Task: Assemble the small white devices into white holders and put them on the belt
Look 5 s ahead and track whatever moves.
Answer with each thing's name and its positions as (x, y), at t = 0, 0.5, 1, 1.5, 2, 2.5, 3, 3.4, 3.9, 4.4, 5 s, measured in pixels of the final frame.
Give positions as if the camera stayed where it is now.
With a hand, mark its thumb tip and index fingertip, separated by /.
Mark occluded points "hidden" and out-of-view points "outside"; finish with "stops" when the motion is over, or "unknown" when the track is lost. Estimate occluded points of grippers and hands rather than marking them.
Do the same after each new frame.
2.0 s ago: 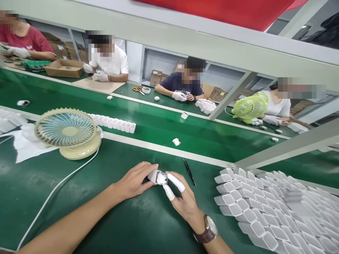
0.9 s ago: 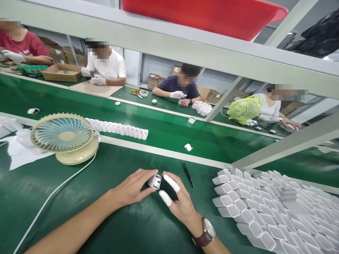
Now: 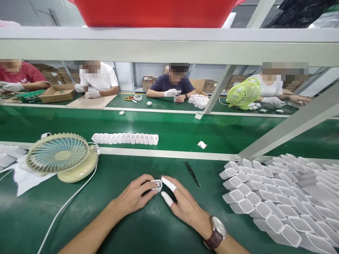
white plastic holder: (156, 186) (151, 170) (199, 182) (250, 148) (247, 144) stops
small white device: (158, 185) (160, 176) (162, 169) (199, 142) hidden hidden hidden hidden hidden hidden hidden
row of white holders: (142, 139) (142, 139) (142, 139) (142, 139) (142, 139) (174, 140) (185, 138) (200, 177) (217, 190) (230, 188) (230, 188)
row of white holders: (109, 139) (109, 139) (109, 139) (109, 139) (109, 139) (109, 139) (109, 139) (109, 139) (109, 139) (109, 139) (175, 142)
left hand: (155, 190)/(159, 186) (139, 162)/(138, 164) (163, 172)/(158, 163) (200, 143)/(201, 141) (178, 141)/(177, 126) (168, 141)/(167, 135) (175, 141)/(178, 133) (189, 163)/(200, 159) (208, 170)/(223, 160) (174, 148)/(175, 130) (169, 147)/(168, 132)
right hand: (166, 192)/(161, 176) (165, 194)/(159, 184) (158, 201)/(158, 193) (157, 202)/(158, 192) (168, 190)/(164, 178) (186, 138)/(188, 136) (203, 148)/(206, 137) (222, 233)/(239, 206) (214, 237)/(234, 217) unknown

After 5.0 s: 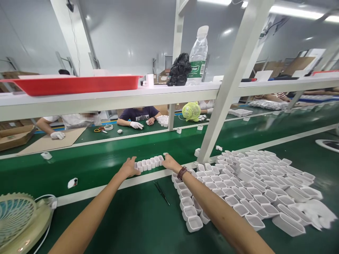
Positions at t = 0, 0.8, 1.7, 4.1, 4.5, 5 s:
row of white holders: (149, 164) (218, 242) (237, 251) (231, 237) stops
small white device: (73, 183) (73, 183) (73, 183) (137, 168) (141, 167) (145, 182)
left hand: (138, 173)/(136, 157) (178, 238)/(182, 217) (195, 244)/(189, 243) (141, 170)/(139, 160) (145, 166)/(143, 160) (166, 213)/(169, 198)
right hand: (157, 157)/(159, 155) outside/(242, 217) outside/(267, 238) unknown

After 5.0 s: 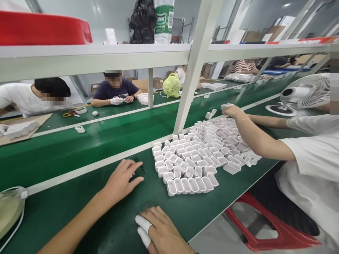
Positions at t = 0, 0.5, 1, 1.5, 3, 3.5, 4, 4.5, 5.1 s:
small white device: (122, 157) (126, 174) (122, 175) (111, 182) (87, 196) (85, 195) (87, 195) (87, 196) (92, 196)
white plastic holder: hidden (146, 196) (72, 198) (64, 199) (60, 204) (60, 203) (63, 203) (63, 203) (66, 201)
left hand: (141, 178)/(144, 166) (152, 194)/(151, 196) (92, 194)/(94, 191) (93, 198)/(88, 179) (93, 201)/(95, 186) (93, 201)/(95, 185) (95, 201)/(95, 185) (95, 201)/(96, 186) (99, 206)/(97, 187)
right hand: (145, 229)/(136, 219) (152, 233)/(139, 224) (134, 180)/(121, 173) (116, 183)/(112, 171) (107, 195)/(91, 188) (107, 195)/(89, 186) (108, 195)/(92, 185) (106, 197)/(91, 186) (105, 197)/(93, 184)

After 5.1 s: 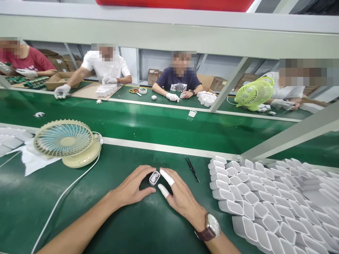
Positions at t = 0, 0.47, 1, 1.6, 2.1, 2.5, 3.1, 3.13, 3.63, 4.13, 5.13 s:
white plastic holder: (154, 178) (155, 176) (147, 166) (147, 161) (147, 132) (173, 135) stops
white plastic holder: hidden hidden hidden hidden hidden hidden (210, 199) (204, 194) (149, 162) (148, 168) (146, 162)
left hand: (153, 188)/(156, 170) (154, 183)/(157, 177) (143, 161)/(143, 162) (145, 158)/(142, 154) (149, 132)/(143, 124) (209, 189)/(212, 186) (214, 201)/(210, 204) (208, 196)/(205, 199) (151, 163)/(150, 158) (150, 167)/(153, 160) (151, 162)/(151, 155)
right hand: (162, 184)/(159, 167) (162, 185)/(157, 169) (162, 185)/(157, 173) (154, 194)/(150, 183) (153, 196)/(151, 184) (150, 197)/(150, 188) unknown

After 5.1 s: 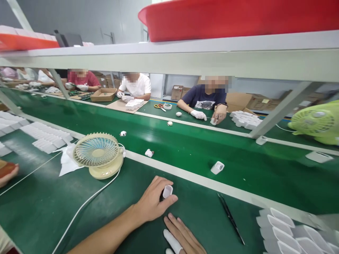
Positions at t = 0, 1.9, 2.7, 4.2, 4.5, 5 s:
white plastic holder: (167, 192) (166, 193) (166, 193) (166, 193) (166, 195) (172, 210)
small white device: (149, 153) (149, 153) (149, 153) (207, 237) (198, 229) (195, 234)
left hand: (174, 195)/(174, 185) (163, 174)/(162, 173) (162, 169)/(162, 169) (171, 204)/(169, 176) (169, 204)/(170, 186) (173, 217)/(177, 201)
right hand: (175, 237)/(164, 219) (177, 233)/(165, 219) (176, 253)/(164, 240) (196, 227)/(189, 206) (203, 224)/(193, 201) (197, 230)/(192, 210)

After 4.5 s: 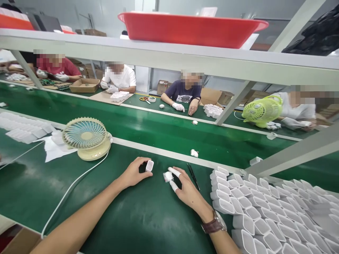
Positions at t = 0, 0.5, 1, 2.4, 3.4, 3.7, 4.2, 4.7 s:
white plastic holder: (149, 167) (153, 175) (155, 177) stops
small white device: (168, 176) (165, 176) (163, 178) (158, 177) stops
left hand: (151, 172)/(152, 160) (153, 178)/(157, 167) (155, 181)/(159, 168) (156, 184)/(158, 170) (153, 180)/(155, 180) (153, 183)/(156, 179) (154, 182)/(156, 183) (155, 183)/(157, 180)
right hand: (174, 181)/(169, 167) (168, 180)/(165, 168) (168, 184)/(165, 171) (163, 185)/(163, 169) (165, 186)/(159, 173) (164, 187)/(158, 173) (163, 190)/(156, 180) (163, 186)/(159, 171)

